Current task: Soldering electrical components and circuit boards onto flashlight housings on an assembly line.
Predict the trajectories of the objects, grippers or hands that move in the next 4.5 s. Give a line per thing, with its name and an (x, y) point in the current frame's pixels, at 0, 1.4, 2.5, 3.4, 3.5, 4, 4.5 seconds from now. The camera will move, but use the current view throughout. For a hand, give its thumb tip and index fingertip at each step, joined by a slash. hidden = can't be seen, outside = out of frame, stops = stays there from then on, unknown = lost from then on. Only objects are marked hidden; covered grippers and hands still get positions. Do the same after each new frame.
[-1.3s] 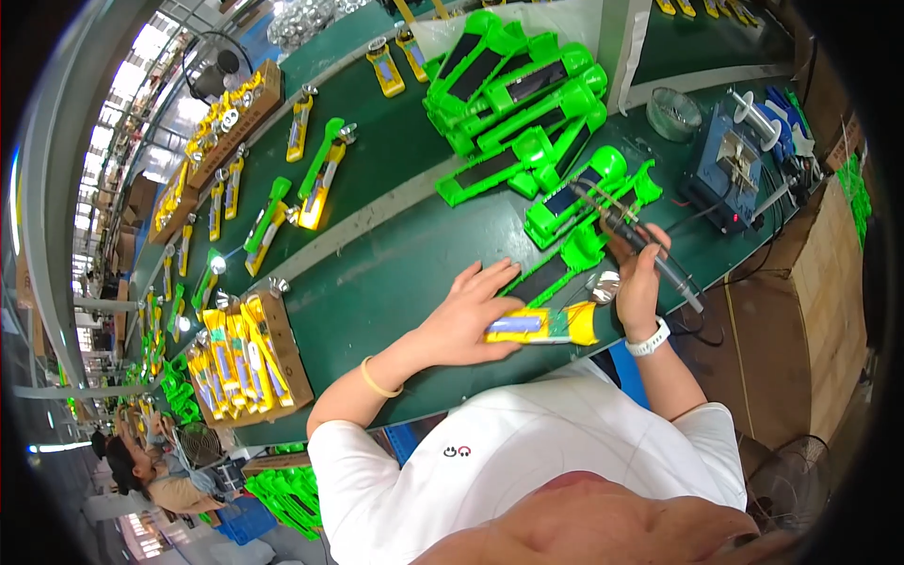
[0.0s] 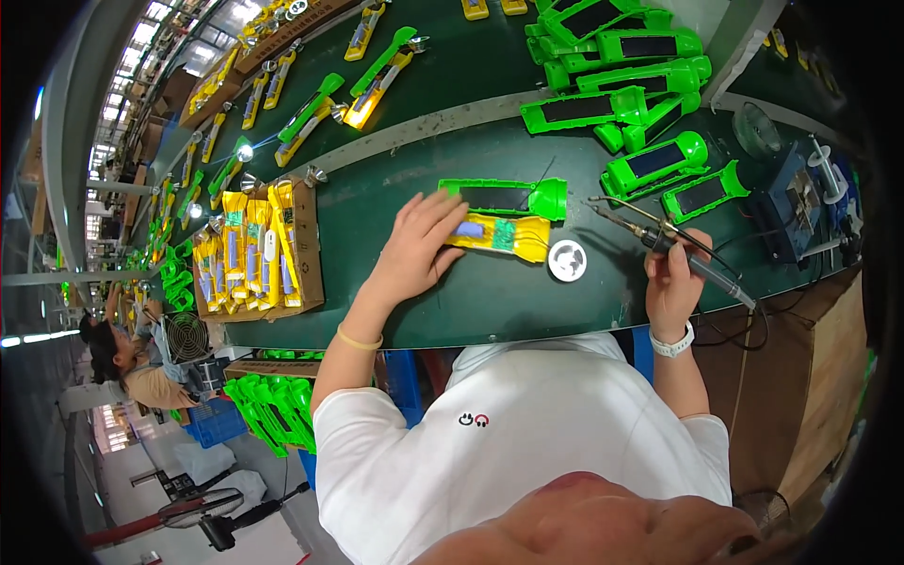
soldering iron: (675, 250) (603, 244) (609, 231) (609, 247) (608, 249) (618, 244) (661, 220)
yellow flashlight housing with battery: (492, 233) (482, 227) (470, 229) (480, 228) (481, 229) (482, 229) (473, 250)
left hand: (464, 255)/(472, 212) (484, 234)/(479, 227) (462, 250)/(442, 241) (473, 246)/(486, 237) (473, 246)/(487, 238) (472, 250)/(487, 241) (532, 203)/(529, 165)
right hand: (676, 244)/(681, 232) (568, 244)/(585, 227) (606, 231)/(615, 219) (585, 246)/(601, 233) (581, 248)/(599, 234) (598, 243)/(614, 230) (670, 215)/(656, 222)

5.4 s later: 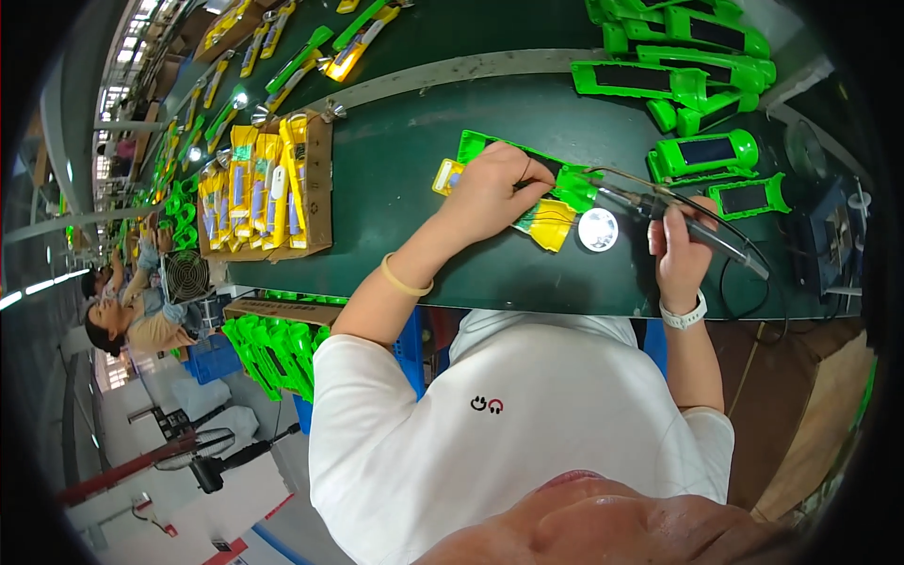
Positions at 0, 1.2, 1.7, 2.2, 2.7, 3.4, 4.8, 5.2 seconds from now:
soldering iron: (682, 220) (654, 175) (670, 199) (679, 211) (627, 202) (683, 189) (682, 249) (697, 250)
green flashlight cover with solar panel: (531, 167) (527, 164) (547, 186) (551, 179) (536, 179) (555, 188) stops
left hand: (544, 189)/(545, 182) (543, 187)/(547, 182) (565, 214)/(562, 210) (509, 189)/(510, 175) (494, 176)/(501, 172) (491, 175)/(499, 173) (554, 207)/(559, 202) (557, 205)/(560, 200)
right hand: (666, 211)/(683, 207) (641, 166)/(645, 153) (668, 191)/(663, 178) (664, 201)/(674, 187) (589, 195)/(612, 182) (672, 186)/(681, 175) (658, 237)/(677, 231) (679, 236)/(695, 232)

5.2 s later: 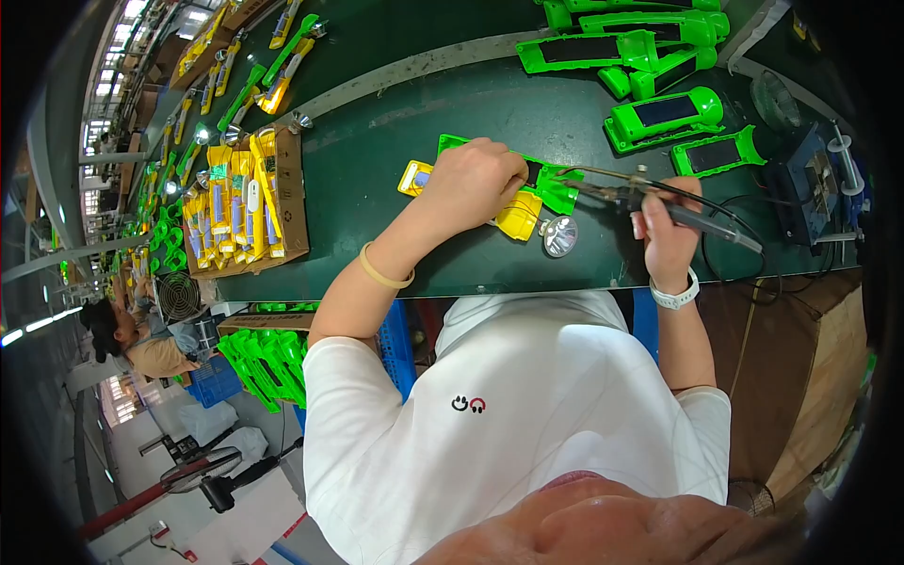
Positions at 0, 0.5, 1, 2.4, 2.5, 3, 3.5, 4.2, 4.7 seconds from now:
soldering iron: (664, 209) (644, 203) (736, 99) (612, 144) (606, 145) (604, 142) (619, 152) (694, 179) (643, 213)
yellow flashlight housing with battery: (475, 198) (475, 198) (475, 198) (474, 225) (456, 193) (358, 39) (327, 57) stops
green flashlight cover with solar panel: (511, 169) (513, 169) (519, 175) (492, 197) (464, 163) (363, 16) (331, 35) stops
green flashlight cover with solar panel: (586, 52) (586, 52) (586, 52) (516, 98) (518, 97) (507, 90) (504, 112) (496, 154) (496, 154)
yellow flashlight housing with battery: hidden hidden outside outside outside outside outside (490, 196) (493, 197)
left hand: (514, 184)/(517, 179) (519, 180)/(516, 180) (515, 180)/(511, 179) (448, 228)/(455, 192) (428, 194)/(425, 156) (399, 18)/(379, 5) (454, 6)/outside (442, 218)/(440, 168) (499, 218)/(498, 212)
right hand: (643, 197)/(660, 191) (614, 196)/(634, 188) (733, 89)/(730, 64) (612, 142)/(604, 123) (609, 140)/(601, 122) (613, 146)/(605, 130) (605, 140)/(599, 129) (702, 181)/(696, 165) (625, 201)/(638, 194)

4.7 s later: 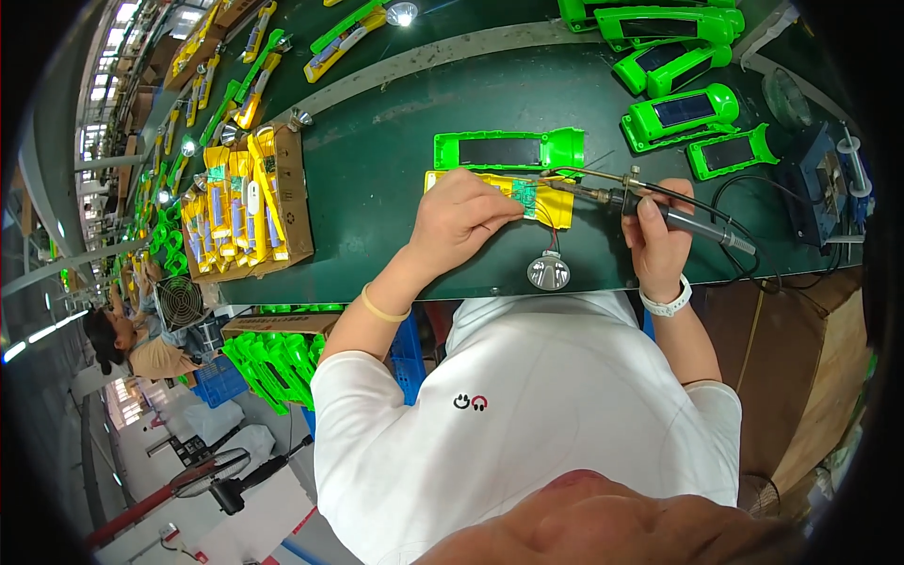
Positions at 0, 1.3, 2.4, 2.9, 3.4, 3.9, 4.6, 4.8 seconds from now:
soldering iron: (661, 213) (642, 218) (656, 222) (643, 224) (663, 154) (678, 137) (657, 199) (648, 198)
yellow flashlight housing with battery: (506, 195) (508, 197) (504, 195) (504, 196) (505, 195) (484, 198) stops
left hand: (512, 217)/(512, 211) (504, 206)/(505, 198) (500, 217)/(508, 206) (497, 225)/(509, 212) (503, 221)/(515, 207) (551, 190)/(546, 180) (520, 177)/(519, 173) (520, 178)/(519, 174)
right hand: (643, 201)/(655, 193) (610, 211)/(630, 202) (632, 213)/(651, 204) (613, 219)/(633, 208) (681, 154)/(658, 138) (689, 130)/(663, 114) (628, 193)/(649, 186) (613, 194)/(633, 184)

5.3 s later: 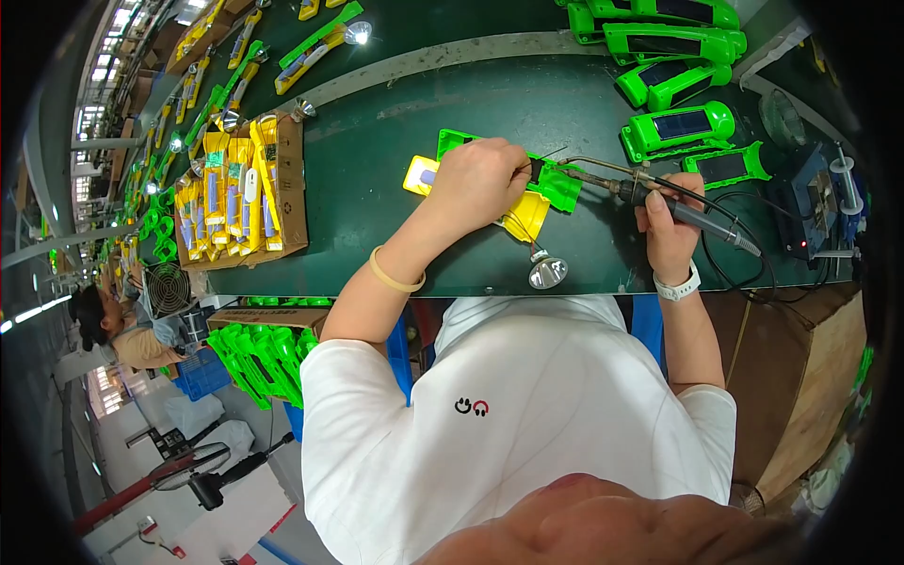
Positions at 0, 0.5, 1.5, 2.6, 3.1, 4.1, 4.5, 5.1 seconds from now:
soldering iron: (667, 205) (645, 197) (640, 175) (593, 182) (667, 188) (651, 151) (734, 198) (734, 148)
green flashlight cover with solar panel: (514, 164) (513, 163) (517, 170) (496, 161) (518, 171) (521, 177) (478, 142) (365, 7)
yellow flashlight housing with battery: (480, 196) (480, 196) (480, 196) (480, 196) (480, 196) (483, 204) (461, 167) (356, 32)
green flashlight cover with solar panel: (681, 124) (681, 124) (681, 124) (681, 124) (681, 124) (670, 128) (633, 117) (609, 110)
left hand: (520, 176)/(517, 172) (524, 175)/(520, 169) (527, 182)/(524, 175) (462, 166)/(463, 160) (457, 165)/(459, 161) (461, 159)/(469, 142) (432, 171)/(418, 140) outside
right hand: (646, 196)/(663, 189) (613, 191)/(630, 183) (620, 166)/(629, 153) (552, 178)/(573, 167) (660, 172)/(665, 162) (636, 157)/(637, 117) (727, 198)/(736, 166) (759, 188)/(743, 142)

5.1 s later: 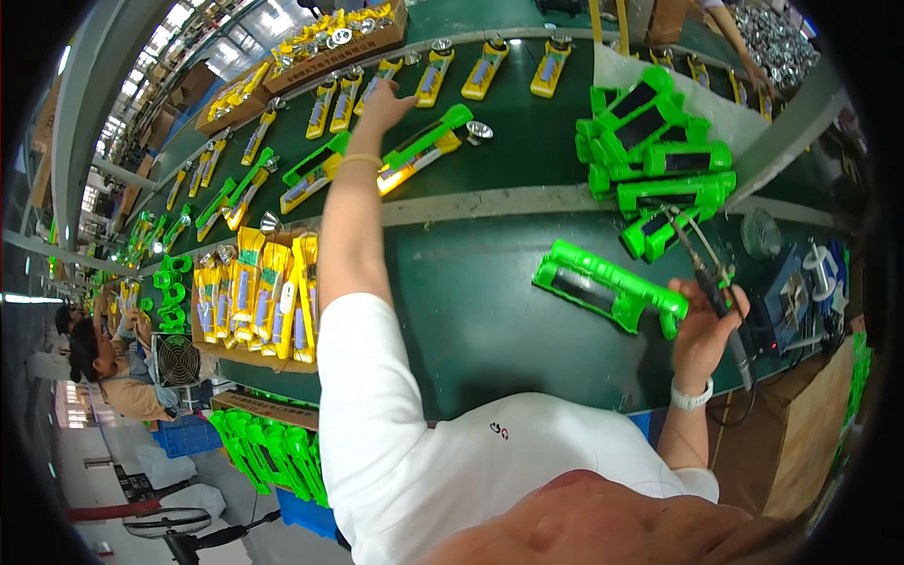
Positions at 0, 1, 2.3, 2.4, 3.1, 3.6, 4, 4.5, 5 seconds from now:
soldering iron: (713, 294) (617, 321) (636, 324) (643, 324) (685, 347) (651, 385) (645, 396) (644, 393) (655, 392)
green flashlight cover with solar panel: (586, 294) (536, 321) (539, 314) (537, 314) (550, 322) stops
yellow flashlight housing with battery: (432, 78) (404, 97) (542, 361) stops
yellow flashlight housing with battery: (377, 83) (385, 89) (400, 261) stops
left hand: (420, 101)/(394, 86) (407, 111)/(380, 105) (501, 371)/(519, 333) (496, 370)/(514, 331) (458, 351)/(457, 302) (543, 374)/(547, 368) (541, 369)/(542, 363) stops
right hand: (730, 325)/(722, 286) (608, 329)/(608, 304) (615, 322)/(618, 299) (628, 324)/(631, 303) (690, 343)/(691, 330) (642, 378)/(652, 371) (625, 388)/(642, 381) (618, 388)/(636, 379) (643, 385)/(652, 374)

